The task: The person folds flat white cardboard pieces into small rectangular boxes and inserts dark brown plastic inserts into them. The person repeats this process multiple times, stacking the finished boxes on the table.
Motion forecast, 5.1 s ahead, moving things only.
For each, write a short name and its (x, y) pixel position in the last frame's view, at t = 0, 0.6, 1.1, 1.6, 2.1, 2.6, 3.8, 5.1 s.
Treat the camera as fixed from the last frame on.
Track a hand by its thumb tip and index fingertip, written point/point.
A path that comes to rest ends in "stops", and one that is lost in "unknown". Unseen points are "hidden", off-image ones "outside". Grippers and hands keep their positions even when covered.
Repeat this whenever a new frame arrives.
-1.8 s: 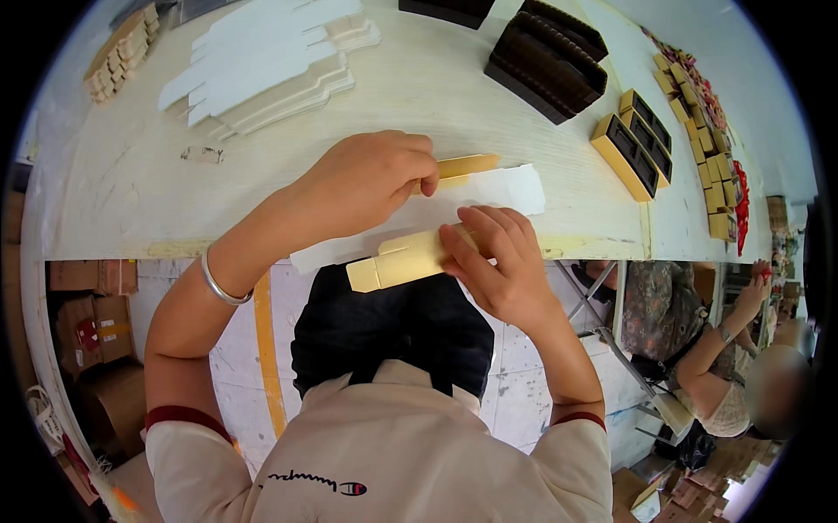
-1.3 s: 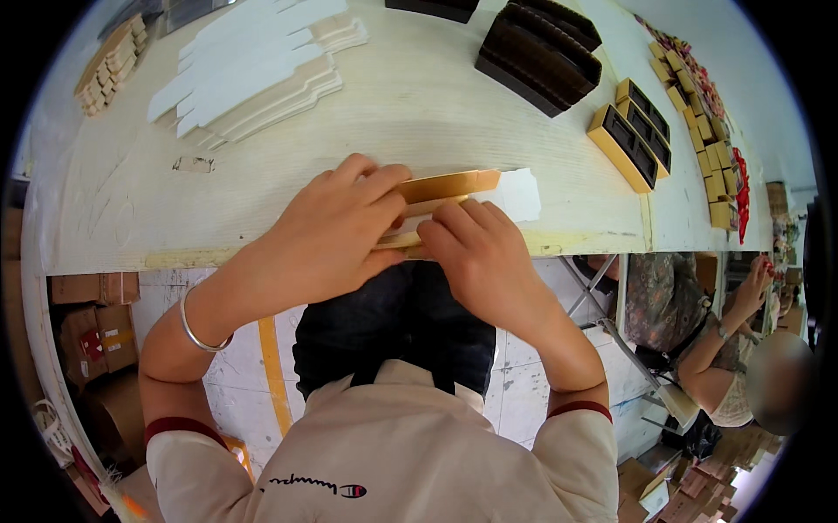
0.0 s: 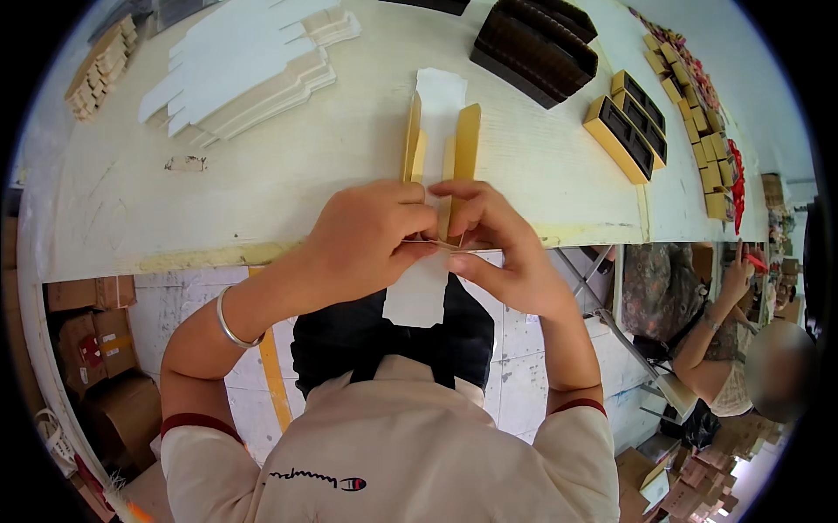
gold and white cardboard box: (435, 177) (435, 172) (443, 170) (426, 181) (414, 178) (410, 171) (413, 179) (431, 187)
left hand: (426, 253)/(420, 240) (429, 230)/(430, 194) (417, 243)/(411, 232) (401, 246)/(403, 214) (395, 250)/(389, 231) (411, 242)/(411, 241) (413, 208)/(413, 176) (385, 225)/(394, 145)
right hand: (448, 271)/(455, 238) (448, 241)/(454, 216) (439, 266)/(430, 231) (447, 261)/(449, 231) (451, 248)/(451, 229) (459, 270)/(443, 230) (462, 240)/(460, 232) (562, 68)/(576, 68)

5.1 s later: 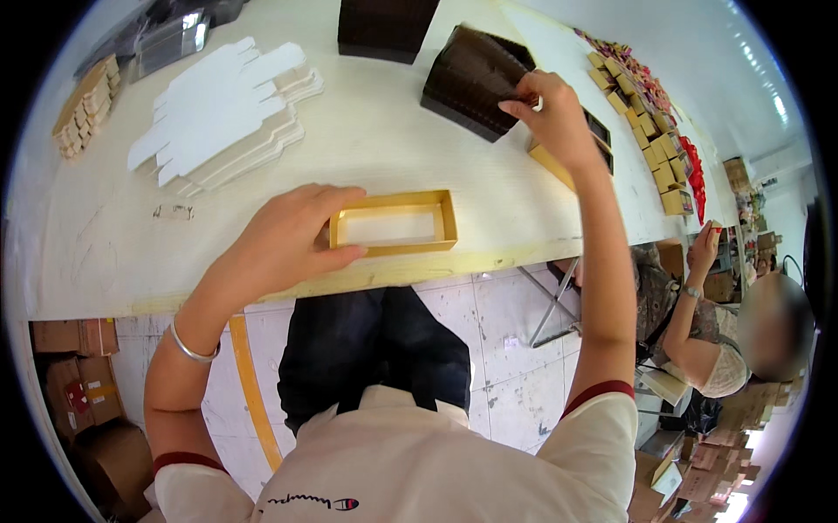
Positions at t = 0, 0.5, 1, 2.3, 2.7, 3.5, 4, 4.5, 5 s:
gold and white cardboard box: (393, 224) (392, 233) (410, 258) (384, 266) (377, 269) (437, 244) (538, 199) (563, 166) (563, 166)
dark brown plastic insert: (484, 68) (466, 221) (431, 232) (408, 239) (396, 236) (443, 224) (550, 187) (570, 156) (570, 156)
left hand: (354, 260)/(358, 188) (354, 270)/(376, 182) (357, 267)/(384, 197) (404, 295)/(416, 198) (395, 297)/(416, 204) (401, 288)/(431, 232) (407, 342)/(415, 288) unknown
right hand: (504, 101)/(518, 99) (500, 182)/(485, 196) (475, 252)/(467, 188) (455, 284)/(435, 258) (426, 312)/(426, 247) (457, 281)/(459, 250) (558, 231)/(563, 206) (462, 176)/(458, 141) (271, 145)/(254, 108)

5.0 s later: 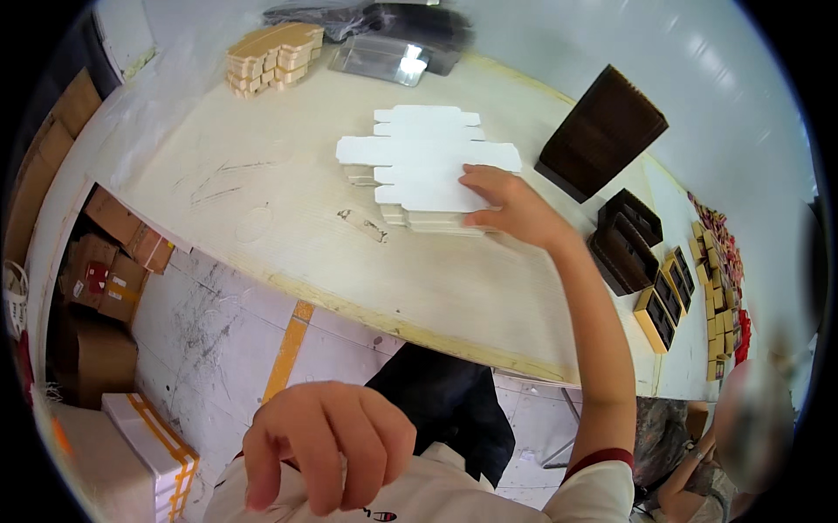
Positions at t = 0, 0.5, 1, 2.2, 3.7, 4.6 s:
gold and white cardboard box: (427, 157) (504, 219) (539, 330) (547, 355) (539, 342) (545, 345)
left hand: (239, 505)/(323, 514) (468, 395)/(461, 347) (502, 365)/(516, 348) (502, 322)/(520, 296) (512, 366)/(511, 338) (466, 377)/(507, 357)
right hand: (467, 220)/(462, 180) (557, 256)/(559, 249) (542, 381)/(553, 365) (564, 402)/(577, 374) (520, 371)/(530, 365) (533, 378)/(539, 358)

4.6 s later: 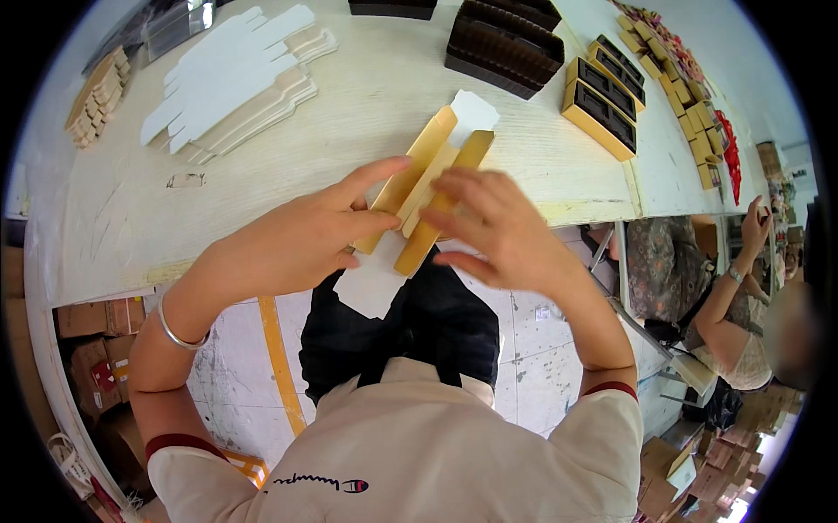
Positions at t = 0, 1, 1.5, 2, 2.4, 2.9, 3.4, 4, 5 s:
gold and white cardboard box: (422, 199) (423, 174) (415, 162) (413, 161) (423, 148) (399, 173) (396, 162) (397, 166) (419, 191)
left hand: (354, 277)/(391, 233) (423, 252)/(410, 230) (414, 218)/(410, 165) (408, 239)/(396, 229) (394, 202)/(405, 171) (381, 253)/(374, 228) (397, 227)/(394, 226) (391, 199)/(395, 179) (374, 227)/(401, 140)
right hand: (445, 244)/(435, 216) (446, 268)/(430, 240) (427, 228)/(433, 200) (424, 246)/(417, 221) (454, 209)/(457, 195) (440, 245)/(435, 217) (443, 250)/(425, 225) (417, 220)/(427, 187) (536, 128)/(512, 100)

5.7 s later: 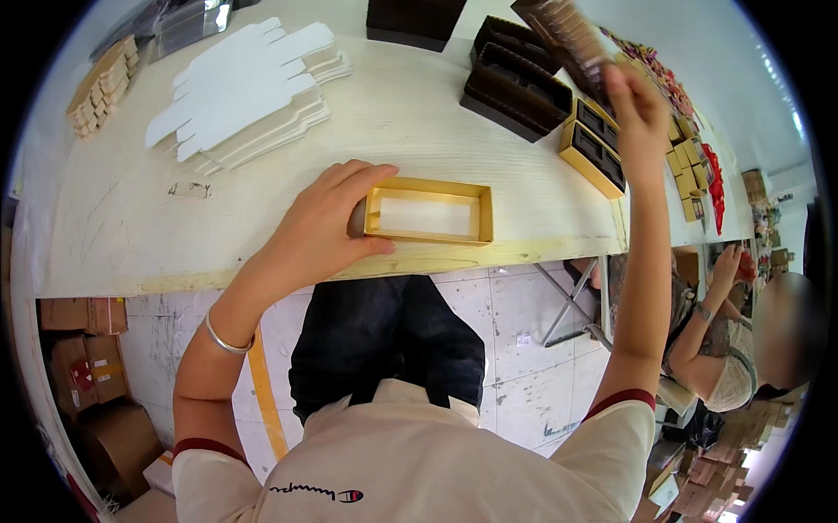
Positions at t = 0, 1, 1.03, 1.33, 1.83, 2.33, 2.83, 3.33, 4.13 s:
gold and white cardboard box: (427, 212) (430, 252) (431, 255) (418, 257) (406, 256) (417, 258) (590, 186) (590, 127) (600, 124)
dark brown plastic insert: (570, 42) (444, 224) (442, 228) (430, 231) (428, 233) (429, 234) (603, 174) (598, 117) (607, 114)
gold and white cardboard box: (237, 86) (237, 86) (237, 86) (237, 86) (237, 86) (237, 86) (237, 86) (238, 80) (233, 61)
left hand: (384, 252)/(392, 174) (393, 258)/(415, 177) (393, 259)/(418, 179) (380, 251)/(416, 185) (420, 267)/(429, 182) (399, 264)/(434, 192) (316, 235)/(304, 159) (219, 156)/(212, 127) (183, 112)/(184, 103)
right hand: (600, 74)/(592, 74) (486, 269)/(473, 205) (477, 271)/(463, 210) (484, 275)/(463, 222) (469, 285)/(462, 238) (436, 302)/(442, 229) (602, 223)/(613, 183) (580, 139)/(591, 110) (612, 139)/(627, 121)

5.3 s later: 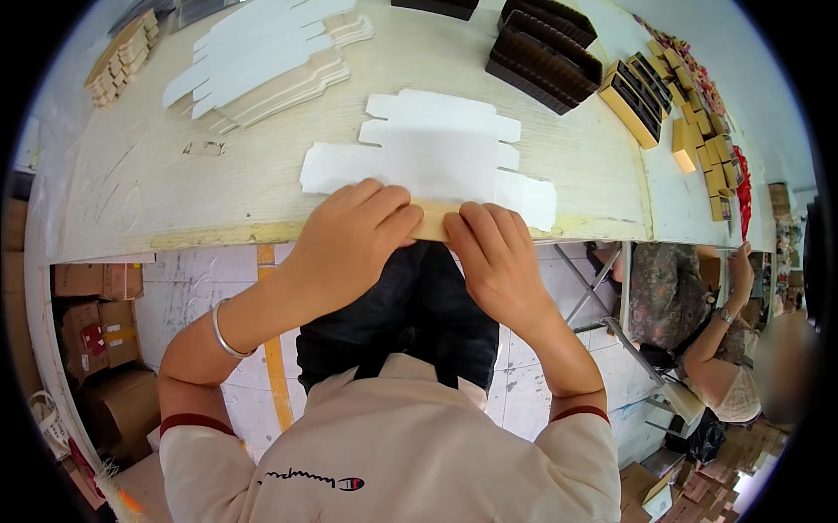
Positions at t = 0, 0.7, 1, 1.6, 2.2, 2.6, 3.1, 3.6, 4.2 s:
gold and white cardboard box: (429, 163) (411, 202) (414, 202) (418, 202) (433, 191) (433, 192) (433, 173) (426, 169) (430, 164)
left hand: (405, 238)/(409, 222) (376, 167)/(392, 129) (402, 147)/(432, 113) (426, 171)/(424, 166) (397, 222)/(385, 206) (394, 261)/(424, 197) (414, 248)/(421, 220) (420, 248)/(408, 237) (430, 223)/(422, 202)
right hand: (454, 245)/(455, 220) (388, 317)/(370, 240) (468, 275)/(460, 247) (429, 254)/(430, 227) (494, 213)/(499, 192) (436, 261)/(434, 219) (437, 247)/(446, 236) (464, 271)/(440, 235) (434, 240)/(441, 211)

